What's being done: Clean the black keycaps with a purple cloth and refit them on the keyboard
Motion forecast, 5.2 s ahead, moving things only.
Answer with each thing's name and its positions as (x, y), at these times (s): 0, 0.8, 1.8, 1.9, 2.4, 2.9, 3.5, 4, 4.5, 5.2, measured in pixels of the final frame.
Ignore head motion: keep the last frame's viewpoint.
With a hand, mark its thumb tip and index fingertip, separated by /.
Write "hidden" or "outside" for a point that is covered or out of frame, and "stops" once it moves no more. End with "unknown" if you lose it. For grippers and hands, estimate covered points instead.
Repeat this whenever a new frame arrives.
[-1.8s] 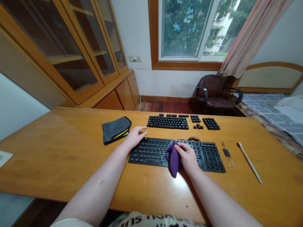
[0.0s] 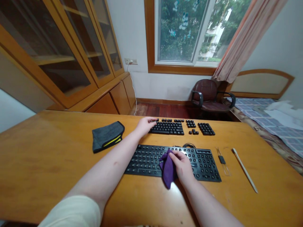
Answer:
black keycap: (155, 121) (161, 156) (162, 158) (162, 157) (163, 158) (161, 155) (163, 156) (162, 157) stops
left hand: (156, 123)/(157, 120) (161, 158)/(162, 152) (162, 159)/(161, 159) (161, 159)/(161, 159) (163, 161)/(162, 157) (161, 157)/(162, 152) (162, 159)/(163, 153) (162, 159)/(162, 152) (162, 159)/(162, 156) (162, 159)/(163, 156)
right hand: (170, 154)/(169, 153) (165, 160)/(162, 153) (166, 159)/(164, 157) (165, 161)/(163, 155) (167, 157)/(165, 157) (167, 157)/(165, 156) (168, 156)/(165, 154) (165, 161)/(163, 156) (166, 159)/(164, 159) (166, 160)/(164, 160)

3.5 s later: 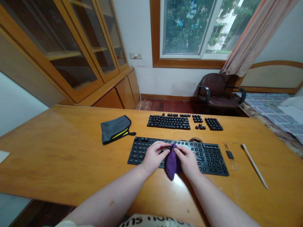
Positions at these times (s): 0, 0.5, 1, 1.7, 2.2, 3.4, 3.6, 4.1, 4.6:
black keycap: (170, 148) (170, 148) (170, 150) (170, 150) (170, 148) (171, 152) (171, 151) (172, 151) (158, 137)
left hand: (169, 151)/(170, 145) (169, 151)/(169, 145) (169, 152)/(169, 148) (169, 151)/(169, 148) (169, 151)/(169, 146) (168, 154)/(173, 149) (169, 154)/(173, 149) (170, 154)/(172, 150) (158, 139)/(159, 135)

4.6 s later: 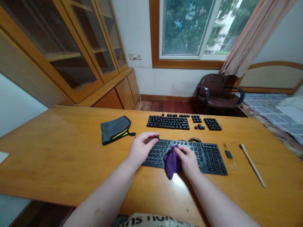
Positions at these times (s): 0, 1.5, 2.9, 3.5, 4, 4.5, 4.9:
black keycap: (158, 137) (151, 138) (148, 139) stops
left hand: (157, 139)/(158, 135) (150, 138)/(152, 137) (151, 141)/(153, 139) (150, 141)/(151, 138) (151, 141)/(152, 139) (160, 113)/(160, 113) (165, 113)/(164, 113)

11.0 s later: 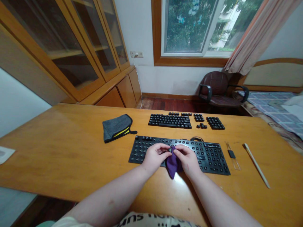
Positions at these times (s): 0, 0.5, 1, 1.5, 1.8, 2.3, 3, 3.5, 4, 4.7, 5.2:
black keycap: (170, 150) (169, 152) (169, 153) (172, 152) (170, 149) (158, 137) (155, 136) (155, 137) (154, 139) (152, 138) (151, 139)
left hand: (171, 154)/(170, 149) (168, 154)/(172, 152) (169, 154)/(172, 152) (170, 154)/(173, 150) (169, 151)/(172, 146) (158, 138)/(158, 135) (154, 135)/(156, 134) (154, 137)/(156, 136) (154, 140)/(157, 138) stops

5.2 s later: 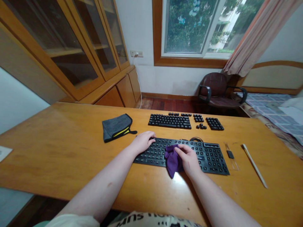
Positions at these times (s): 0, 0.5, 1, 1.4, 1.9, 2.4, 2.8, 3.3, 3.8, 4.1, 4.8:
purple cloth: (172, 160) (173, 161) (172, 160) (173, 161) (173, 160) (176, 157) (181, 154) (175, 153) stops
black keycap: (169, 113) (169, 113) (169, 113) (171, 112) (175, 107) (169, 139) (169, 140) (170, 141) stops
left hand: (155, 140)/(156, 139) (155, 138)/(156, 137) (167, 111)/(167, 112) (171, 114)/(171, 113) (172, 109)/(174, 107) (167, 140)/(169, 135) (167, 142)/(169, 139) (168, 143)/(169, 141) (169, 145)/(171, 142) (169, 144)/(171, 142) (170, 145)/(171, 140)
right hand: (175, 149)/(175, 148) (175, 149)/(175, 148) (174, 150)/(174, 149) (174, 149)/(175, 149) (175, 149)/(174, 148) (181, 144)/(179, 141) (183, 141)/(183, 139) (174, 146)/(173, 141) (173, 145)/(172, 143) stops

